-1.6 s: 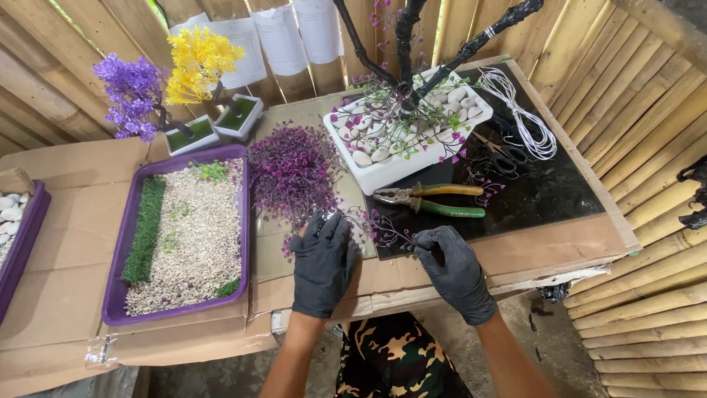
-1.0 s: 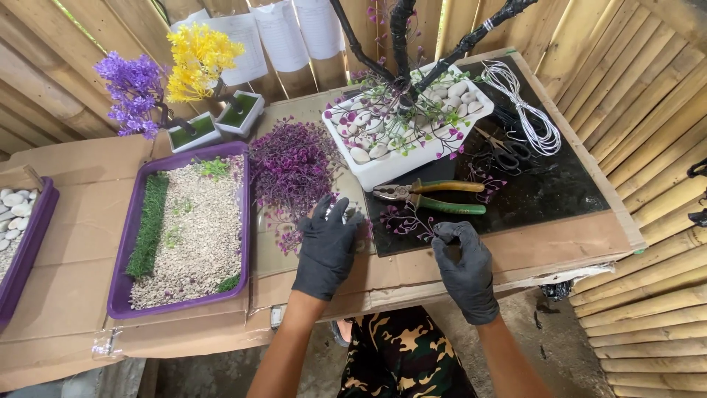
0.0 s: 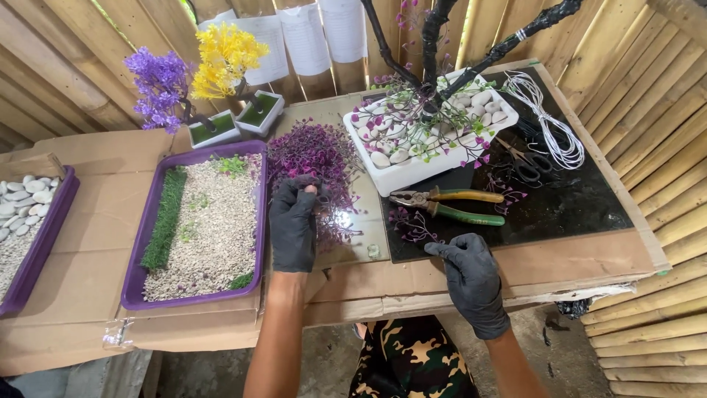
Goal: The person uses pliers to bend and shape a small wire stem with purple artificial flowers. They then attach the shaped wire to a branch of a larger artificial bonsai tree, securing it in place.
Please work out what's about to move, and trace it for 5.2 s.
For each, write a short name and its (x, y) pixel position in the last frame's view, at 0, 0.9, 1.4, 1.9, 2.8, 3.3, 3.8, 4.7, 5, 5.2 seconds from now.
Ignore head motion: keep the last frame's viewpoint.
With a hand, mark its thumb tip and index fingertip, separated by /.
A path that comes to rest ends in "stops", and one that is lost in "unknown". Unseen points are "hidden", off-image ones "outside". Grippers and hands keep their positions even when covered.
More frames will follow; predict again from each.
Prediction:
long purple flower sprig: (321, 205) (348, 237) (346, 247) (349, 247) (359, 272) (360, 261) (371, 250) (407, 230) (417, 226) (427, 229)
left hand: (316, 182)/(314, 179) (342, 231)/(347, 228) (341, 241)/(347, 234) (345, 244)/(347, 236) (359, 263)/(367, 265) (360, 248)/(366, 244) (369, 248)/(372, 240) (388, 254)/(390, 246) (387, 254)/(390, 239) (385, 249)/(389, 240)
right hand: (447, 251)/(432, 245) (437, 249)/(429, 240) (383, 262)/(383, 250) (360, 278)/(363, 270) (363, 255)/(349, 247) (362, 258)/(362, 242) (378, 235)/(378, 220) (437, 214)/(428, 210) (454, 214)/(448, 210) (467, 213)/(458, 210)

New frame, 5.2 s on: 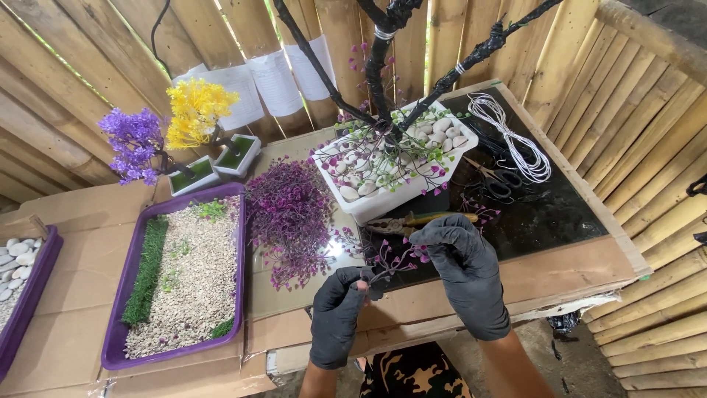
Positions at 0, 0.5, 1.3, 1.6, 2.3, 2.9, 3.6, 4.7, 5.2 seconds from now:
long purple flower sprig: (398, 260) (406, 265) (415, 240) (237, 152) (347, 223) hidden hidden hidden hidden
loose purple flower sprig: (482, 212) (482, 212) (482, 212) (482, 212) (482, 212) (482, 212) (479, 221) (419, 244) (393, 253)
left hand: (362, 283)/(367, 272) (364, 273)/(360, 259) (372, 251)/(378, 244) (284, 175)/(279, 172) (341, 253)/(348, 251) (305, 252)/(309, 253) (348, 286)/(354, 280) (373, 278)/(368, 273) (342, 277)/(346, 286)
right hand: (429, 242)/(419, 241) (436, 284)/(439, 216) (397, 270)/(401, 226) (447, 144)/(446, 132) (373, 282)/(374, 266) (340, 290)/(341, 276) (492, 221)/(486, 210) (447, 240)/(448, 230) (406, 260)/(399, 243)

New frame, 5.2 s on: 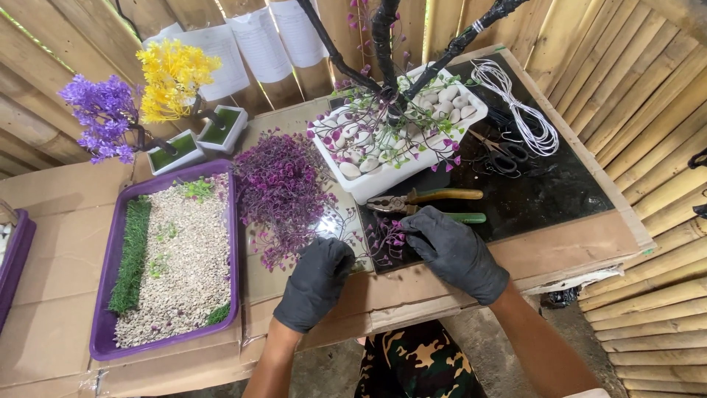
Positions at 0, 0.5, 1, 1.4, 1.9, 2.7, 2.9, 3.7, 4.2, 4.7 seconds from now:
left hand: (342, 257)/(346, 266) (352, 254)/(349, 238) (356, 255)/(354, 246) (363, 257)/(357, 243) (352, 249)/(342, 225) (323, 247)/(319, 247) (324, 242)/(320, 245) (285, 231)/(287, 231) (229, 250)/(236, 252) (269, 256)/(280, 256)
right hand: (409, 239)/(402, 221) (410, 232)/(410, 213) (408, 244)/(399, 229) (416, 227)/(418, 199) (435, 218)/(431, 201) (417, 224)/(418, 210) (354, 275)/(356, 257) (318, 245)/(317, 218) (293, 302)/(295, 268) (269, 253)/(272, 245)

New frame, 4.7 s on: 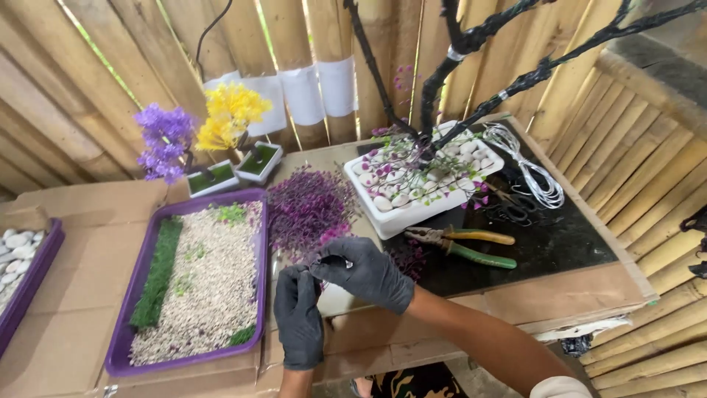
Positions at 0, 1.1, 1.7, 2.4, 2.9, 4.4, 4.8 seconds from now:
left hand: (305, 276)/(314, 278) (305, 267)/(295, 247) (311, 263)/(284, 243) (329, 272)/(314, 250) (338, 275)/(330, 253) (376, 294)/(379, 284) (377, 294)/(381, 287)
right hand: (312, 270)/(314, 264) (336, 254)/(334, 215) (466, 266)/(454, 258) (516, 221)/(500, 221) (508, 204)/(501, 201) (498, 199)/(495, 196) (492, 223)/(496, 218)

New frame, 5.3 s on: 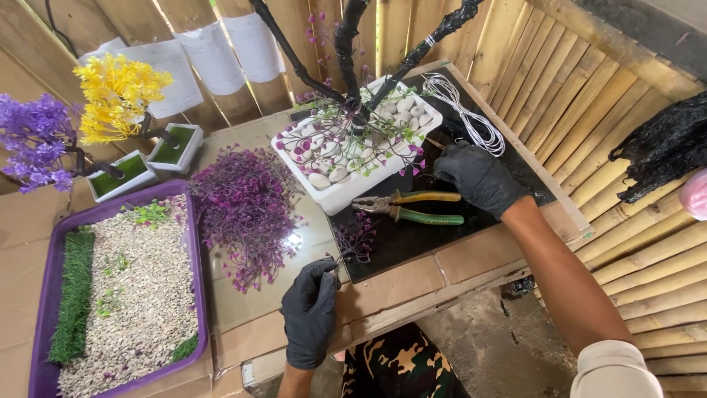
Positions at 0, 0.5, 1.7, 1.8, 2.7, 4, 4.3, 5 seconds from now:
left hand: (328, 274)/(334, 266) (331, 277)/(333, 266) (370, 271)/(363, 249) (376, 269)/(368, 244) (353, 276)/(354, 263) (341, 268)/(346, 271) (329, 269)/(334, 267) (323, 276)/(328, 274)
right hand: (452, 169)/(443, 180) (456, 156)/(452, 154) (394, 229)/(391, 222) (410, 195)/(406, 193) (438, 151)/(435, 148) (425, 210)/(422, 186) (413, 227)/(418, 213) (447, 178)/(450, 166)

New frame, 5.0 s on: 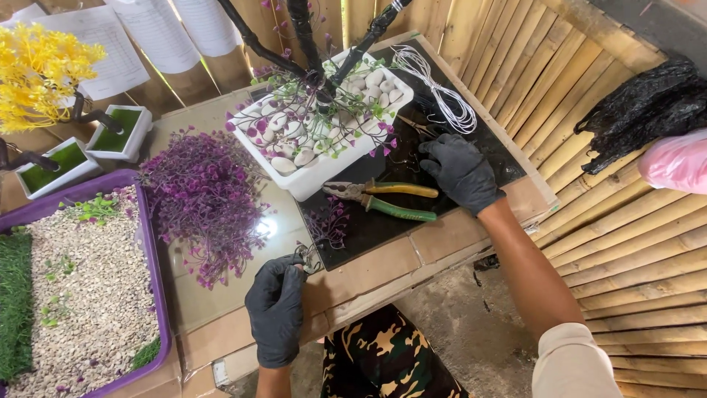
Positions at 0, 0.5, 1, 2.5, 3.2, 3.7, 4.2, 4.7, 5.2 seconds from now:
pliers with green and yellow handles: (374, 197) (374, 197) (374, 197) (374, 195) (415, 174) (445, 197) (378, 236) stops
bunch of thin dark wire stems: (306, 258) (305, 257) (307, 257) (294, 255) (282, 235) (294, 234) (303, 249) (302, 252) (303, 257)
left hand: (295, 268)/(301, 266) (297, 268)/(303, 266) (297, 269)/(304, 267) (288, 267)/(294, 260) (273, 232)/(280, 235) (283, 230)/(289, 231) (289, 253)/(300, 248) (294, 259)/(303, 264) (294, 266)/(307, 261)
right hand: (420, 158)/(423, 146) (425, 142)/(416, 141) (420, 143)/(420, 146) (387, 214)/(391, 200) (426, 197)/(435, 188) (429, 218)/(414, 220) (372, 264)/(388, 260) (364, 264)/(383, 260) (367, 263)/(382, 258)

